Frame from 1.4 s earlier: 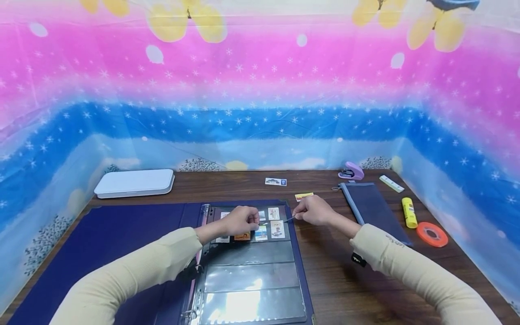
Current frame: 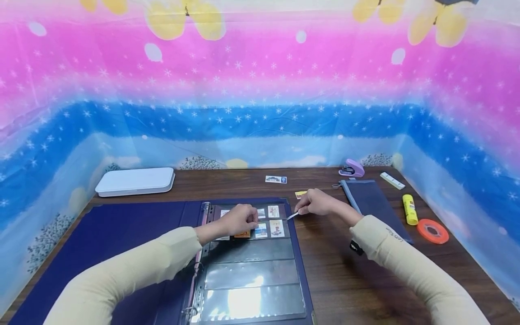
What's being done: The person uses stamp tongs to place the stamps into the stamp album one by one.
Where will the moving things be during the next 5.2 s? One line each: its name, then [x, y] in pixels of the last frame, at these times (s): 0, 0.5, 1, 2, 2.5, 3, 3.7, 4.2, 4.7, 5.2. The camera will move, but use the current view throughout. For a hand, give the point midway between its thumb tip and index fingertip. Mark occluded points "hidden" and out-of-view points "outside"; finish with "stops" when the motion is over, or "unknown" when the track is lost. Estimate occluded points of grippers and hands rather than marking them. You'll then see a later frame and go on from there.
metal stamp tongs: [292, 216] [322, 189] [320, 191] [318, 187] [274, 204] [257, 235] [253, 241] [258, 233] [291, 183] [293, 179]
yellow and red stamp: [302, 194] [302, 194] [302, 194] [301, 191] [255, 212] [235, 246] [232, 251] stops
left hand: [253, 223] [235, 245] [229, 248] [222, 243] [219, 238] [218, 238] [219, 238] [220, 239] [226, 242] [228, 241]
right hand: [291, 209] [316, 188] [317, 189] [315, 184] [275, 202] [256, 230] [254, 235] [257, 226] [286, 181] [291, 178]

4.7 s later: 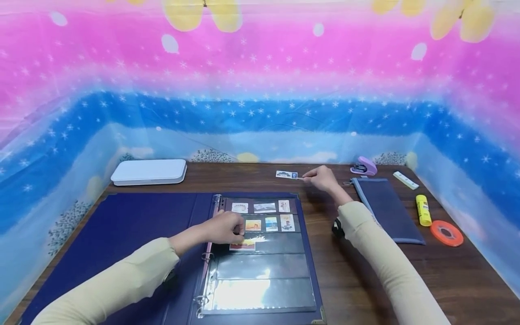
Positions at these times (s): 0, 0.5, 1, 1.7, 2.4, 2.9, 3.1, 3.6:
metal stamp tongs: [301, 179] [304, 175] [302, 174] [291, 202] [297, 227] [297, 230] stops
white and blue stamp: [287, 174] [287, 174] [286, 175] [271, 208] [276, 232] [276, 238] [276, 238] [275, 242]
right hand: [297, 177] [302, 174] [299, 173] [291, 198] [295, 220] [296, 224] stops

